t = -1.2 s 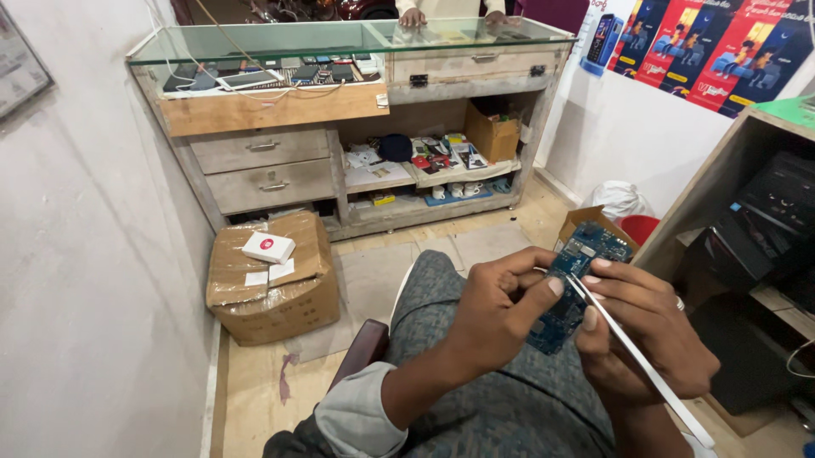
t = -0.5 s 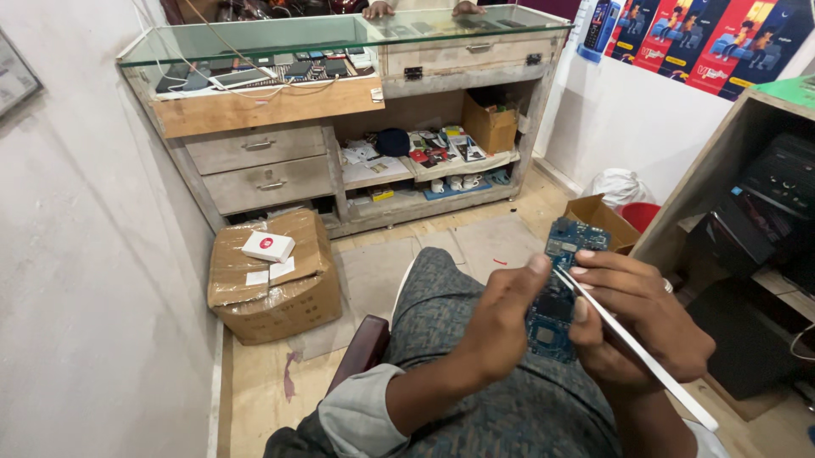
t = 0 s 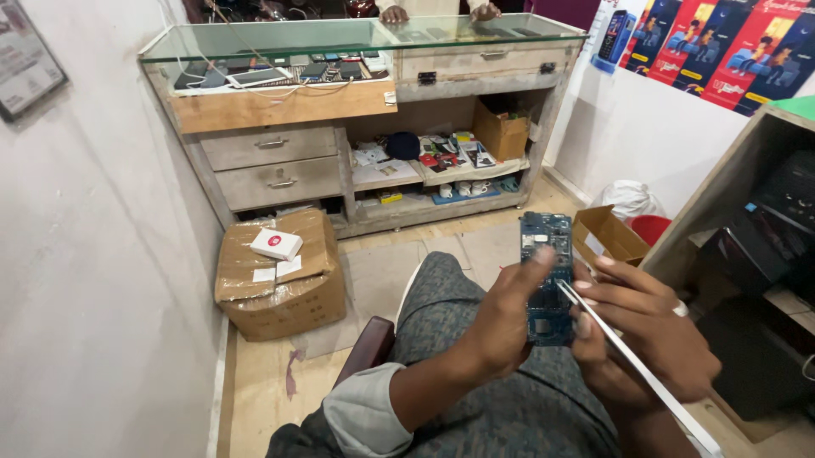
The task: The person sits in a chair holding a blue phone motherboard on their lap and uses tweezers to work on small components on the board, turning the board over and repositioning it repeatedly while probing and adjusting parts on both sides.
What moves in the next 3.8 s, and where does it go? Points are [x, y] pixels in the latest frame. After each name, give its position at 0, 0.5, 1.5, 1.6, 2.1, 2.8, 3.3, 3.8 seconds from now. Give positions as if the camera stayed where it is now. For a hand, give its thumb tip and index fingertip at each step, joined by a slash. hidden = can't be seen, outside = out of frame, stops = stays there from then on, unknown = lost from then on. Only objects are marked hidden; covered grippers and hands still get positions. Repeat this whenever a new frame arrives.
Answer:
blue phone motherboard: [546, 279] [546, 274] [540, 271] [532, 273] [520, 260] [569, 281] [574, 270] [561, 268]
long metal tweezers: [638, 365] [693, 368] [701, 314] [689, 317] [648, 324] [736, 341] [741, 338] [749, 360]
left hand: [531, 245]/[576, 264] [594, 297]/[594, 297] [583, 292]/[585, 285] [583, 293]/[581, 286] [562, 273]/[566, 268] [616, 296]/[618, 291] [623, 277]/[616, 271] [586, 263]/[609, 256]
right hand: [583, 304]/[588, 299] [626, 310]/[624, 306] [650, 304]/[635, 305] [647, 307]/[632, 311] [603, 305]/[593, 292] [689, 328]/[690, 307] [690, 321]/[676, 307] [714, 352]/[688, 314]

